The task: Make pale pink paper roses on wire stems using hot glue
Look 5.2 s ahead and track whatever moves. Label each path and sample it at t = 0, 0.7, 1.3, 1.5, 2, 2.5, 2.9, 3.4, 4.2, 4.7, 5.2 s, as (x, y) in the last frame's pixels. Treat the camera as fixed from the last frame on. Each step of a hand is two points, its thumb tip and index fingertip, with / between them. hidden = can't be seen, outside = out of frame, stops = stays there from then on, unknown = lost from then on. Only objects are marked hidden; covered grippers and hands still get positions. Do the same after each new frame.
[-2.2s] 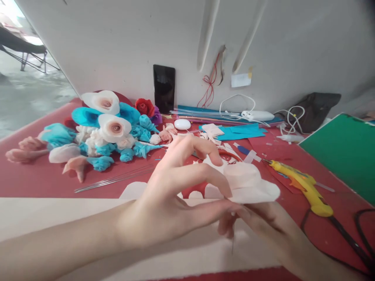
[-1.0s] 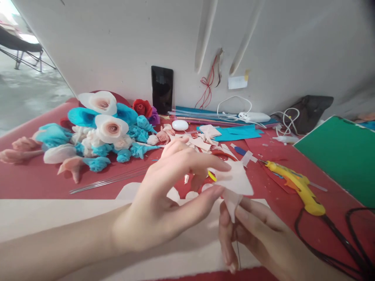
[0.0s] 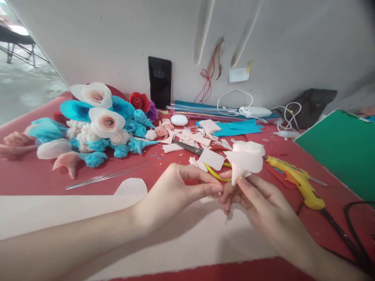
pale pink paper rose on wire stem: (244, 160) (221, 169) (220, 172) (220, 173) (223, 170) (217, 172) (236, 157) (223, 163) (260, 188) (258, 230) (245, 227)
left hand: (223, 188)/(224, 201) (220, 190)/(226, 195) (219, 197)/(225, 197) (220, 196)/(225, 200) (214, 190)/(216, 197) (223, 192)/(225, 202) (205, 164)/(198, 176) (189, 165)/(186, 171) (224, 194)/(236, 191) (236, 204)/(239, 207) (234, 202)/(231, 209)
right hand: (235, 180)/(227, 197) (223, 187)/(217, 201) (219, 192)/(212, 200) (221, 195)/(211, 200) (223, 189)/(223, 203) (220, 190)/(226, 205) (234, 176)/(235, 191) (226, 180)/(227, 194) (240, 193)/(230, 193) (266, 191)/(250, 191) (264, 193)/(241, 189)

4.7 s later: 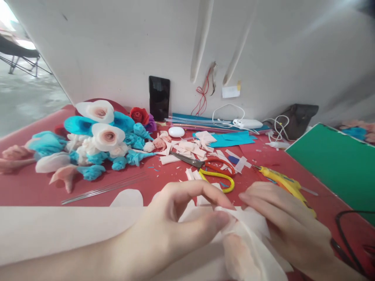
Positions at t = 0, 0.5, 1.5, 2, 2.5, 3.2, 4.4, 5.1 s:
pale pink paper rose on wire stem: (247, 242) (237, 239) (227, 242) (224, 241) (221, 205) (216, 194) (222, 196) (236, 190)
left hand: (227, 217)/(230, 220) (226, 214)/(223, 221) (218, 218)/(222, 227) (213, 217)/(225, 223) (210, 186)/(219, 188) (236, 211)/(233, 229) (231, 220)/(220, 210) (216, 195)/(214, 204)
right hand: (256, 204)/(241, 204) (255, 205)/(234, 201) (243, 213)/(228, 212) (239, 213)/(224, 215) (237, 211)/(229, 217) (222, 217)/(220, 238) (221, 222)/(214, 236) (223, 213)/(210, 226)

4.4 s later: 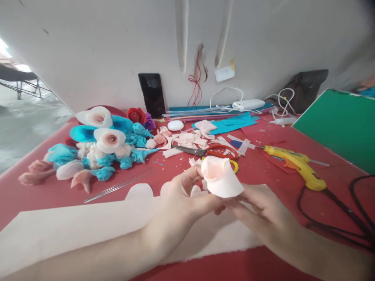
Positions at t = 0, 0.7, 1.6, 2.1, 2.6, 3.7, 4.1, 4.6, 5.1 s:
pale pink paper rose on wire stem: (220, 177) (231, 169) (237, 183) (241, 190) hidden (229, 194) (230, 199) (229, 190) (228, 183)
left hand: (230, 196)/(220, 190) (213, 177)/(211, 184) (210, 179)/(216, 170) (215, 183)/(225, 183) (215, 205)/(232, 163) (232, 201)/(222, 193) (227, 210)/(223, 195) (230, 204)/(223, 182) (236, 199)/(237, 199)
right hand: (221, 200)/(217, 213) (222, 191)/(211, 205) (229, 206)/(218, 227) (228, 215)/(216, 236) unknown

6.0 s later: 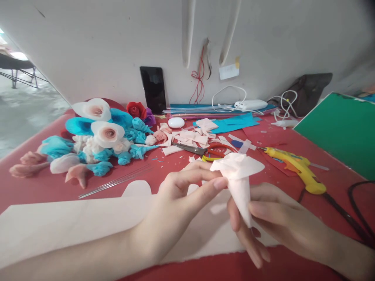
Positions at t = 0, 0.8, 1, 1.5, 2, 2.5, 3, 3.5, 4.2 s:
pale pink paper rose on wire stem: (238, 176) (240, 180) (240, 181) (245, 186) (249, 192) (252, 198) (247, 196) (246, 196) (239, 197)
left hand: (226, 179)/(227, 202) (224, 183)/(227, 189) (222, 185)/(222, 196) (219, 191)/(232, 194) (228, 201)/(227, 204) (227, 203)/(227, 212) (223, 194)/(220, 205) (225, 201)/(209, 218) (229, 202)/(207, 223)
right hand: (238, 206)/(236, 235) (238, 207)/(226, 228) (233, 209)/(224, 232) (231, 215)/(210, 230) (229, 222)/(225, 256) (227, 222)/(208, 249) (229, 221)/(207, 245) (228, 222)/(221, 258) (216, 223)/(214, 253)

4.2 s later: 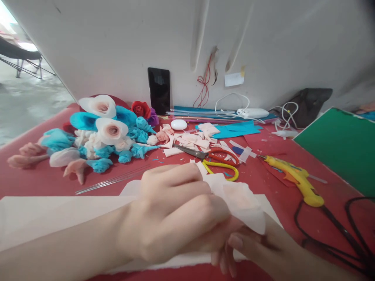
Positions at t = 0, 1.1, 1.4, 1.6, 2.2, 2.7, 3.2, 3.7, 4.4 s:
pale pink paper rose on wire stem: (241, 205) (220, 183) (217, 199) (216, 209) (213, 207) (214, 206) (214, 205) (211, 202) (211, 203)
left hand: (232, 209)/(210, 229) (236, 206)/(239, 197) unknown
right hand: (217, 229)/(213, 261) (227, 206)/(238, 226) unknown

